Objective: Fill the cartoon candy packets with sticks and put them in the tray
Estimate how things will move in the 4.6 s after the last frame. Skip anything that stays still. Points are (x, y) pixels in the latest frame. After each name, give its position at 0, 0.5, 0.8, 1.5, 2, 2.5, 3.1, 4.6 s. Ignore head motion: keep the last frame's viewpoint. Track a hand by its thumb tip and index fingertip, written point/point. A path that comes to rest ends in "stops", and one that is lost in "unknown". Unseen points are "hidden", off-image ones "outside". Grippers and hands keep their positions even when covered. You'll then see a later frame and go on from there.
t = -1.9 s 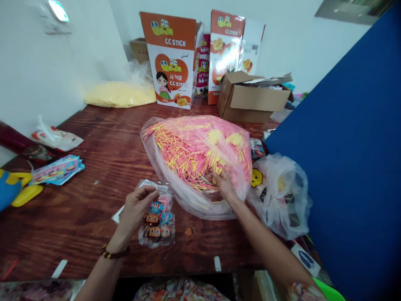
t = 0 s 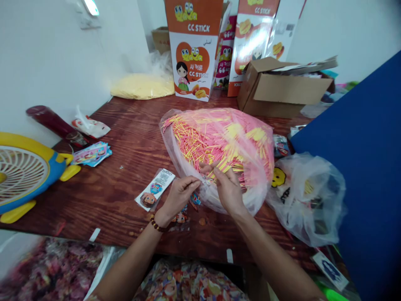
clear cartoon candy packet: (195, 196) (197, 187) (193, 184) (176, 203) stops
bunch of yellow candy sticks: (222, 166) (203, 178) (197, 178) (178, 193) stops
left hand: (200, 182)/(201, 189) (200, 176)/(202, 177) (191, 174)/(195, 174) (174, 189)/(175, 184) (160, 178)/(157, 173) (161, 179)/(155, 174) (159, 177)/(155, 172) (156, 173)/(154, 174)
right hand: (214, 169)/(209, 166) (206, 179)/(201, 164) (205, 176)/(207, 179) (217, 174)/(214, 176) (242, 166)/(240, 165) (241, 166)/(239, 166) (240, 170)/(238, 170) (230, 165)/(228, 167)

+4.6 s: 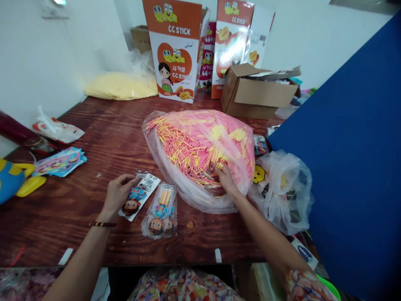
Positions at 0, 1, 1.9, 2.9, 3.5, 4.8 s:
clear cartoon candy packet: (135, 195) (177, 202) (182, 185) (163, 208) (160, 210) (160, 210)
bunch of yellow candy sticks: (219, 165) (206, 165) (189, 178) (165, 197) stops
left hand: (139, 180)/(137, 181) (186, 185)/(185, 191) (188, 174)/(189, 175) (159, 193)/(160, 188) (140, 193)/(140, 187) unknown
right hand: (215, 166)/(213, 168) (203, 162)/(198, 164) (197, 175)/(195, 169) (206, 178)/(202, 179) (219, 160)/(215, 159) (212, 155)/(211, 159)

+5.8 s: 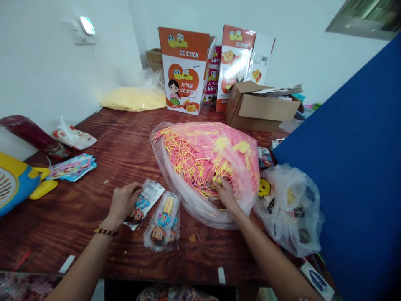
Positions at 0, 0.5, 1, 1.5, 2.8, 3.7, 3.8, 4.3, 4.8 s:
clear cartoon candy packet: (142, 203) (144, 194) (177, 213) (185, 209) (171, 201) (162, 217) (163, 217) (159, 217) (155, 219)
bunch of yellow candy sticks: (218, 176) (220, 176) (218, 174) (215, 173) (175, 194) (165, 207) (166, 207) (163, 208) (161, 207)
left hand: (142, 189)/(142, 190) (151, 180)/(149, 182) (188, 194)/(183, 201) (189, 194)/(187, 202) (171, 188)/(173, 190) (159, 203)/(159, 197) (160, 204)/(161, 199) (160, 204)/(160, 197) (146, 194)/(142, 188)
right hand: (214, 181)/(213, 183) (217, 175)/(215, 174) (196, 188)/(192, 190) (213, 168)/(209, 166) (186, 187)/(189, 192) (213, 175)/(210, 173) (212, 175)/(209, 174) (213, 174)/(210, 174) (212, 171)/(210, 174)

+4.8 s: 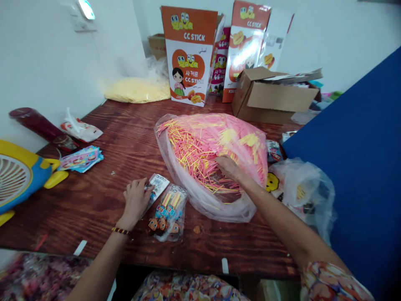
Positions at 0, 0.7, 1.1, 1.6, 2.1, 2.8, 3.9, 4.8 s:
clear cartoon candy packet: (152, 191) (152, 191) (149, 194) (147, 193) (143, 180) (197, 201) (206, 193) (191, 184)
bunch of pink candy sticks: hidden hidden hidden hidden (233, 169) hidden (212, 183) (196, 179)
right hand: (218, 164)/(215, 168) (219, 169)/(217, 167) (220, 167)/(220, 171) (220, 171)/(219, 170) (224, 166)/(222, 167) (212, 182)/(215, 186) (218, 169)/(207, 166) (202, 176)/(202, 182)

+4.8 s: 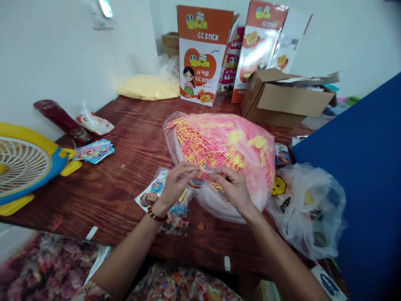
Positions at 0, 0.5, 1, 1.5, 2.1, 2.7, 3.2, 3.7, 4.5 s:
clear cartoon candy packet: (199, 180) (175, 204) (168, 206) (168, 206) (168, 206) (168, 206) hidden hidden hidden
clear cartoon candy packet: (154, 189) (154, 189) (154, 189) (154, 189) (158, 185) (157, 182) (181, 185) (203, 199) (213, 195)
bunch of pink candy sticks: (204, 176) (179, 196) (175, 195) (175, 195) (175, 195) (175, 195) hidden hidden hidden
left hand: (197, 173)/(201, 173) (174, 191)/(175, 189) (163, 183)/(164, 179) (160, 177)/(156, 174) (156, 175)/(155, 176) (156, 170)/(153, 169) (182, 170)/(178, 171) (211, 185)/(206, 190) (214, 184)/(212, 191)
right hand: (210, 173)/(210, 179) (192, 192)/(192, 194) (223, 168)/(220, 166) (221, 165)/(219, 163) (224, 161)/(225, 164) (224, 172)/(223, 173) (229, 167)/(228, 168) (219, 181)/(219, 183) (232, 167)/(229, 168)

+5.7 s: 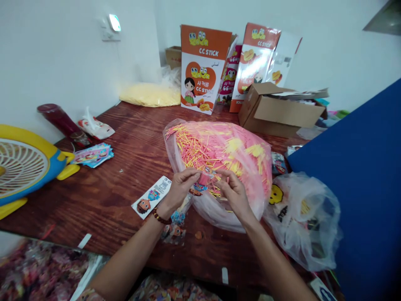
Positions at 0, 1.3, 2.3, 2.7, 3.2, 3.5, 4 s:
clear cartoon candy packet: (200, 183) (172, 209) (169, 211) stops
bunch of pink candy sticks: (204, 177) (177, 201) stops
left hand: (200, 175)/(203, 174) (174, 206)/(173, 196) (160, 191)/(158, 185) (159, 186)/(155, 181) (162, 186)/(158, 181) (160, 184)/(156, 179) (160, 181)/(155, 183)
right hand: (217, 180)/(216, 175) (193, 194)/(193, 198) (228, 197)/(226, 190) (231, 190)/(227, 191) (228, 175)/(230, 178) (223, 179)/(224, 180) (223, 179)/(221, 178)

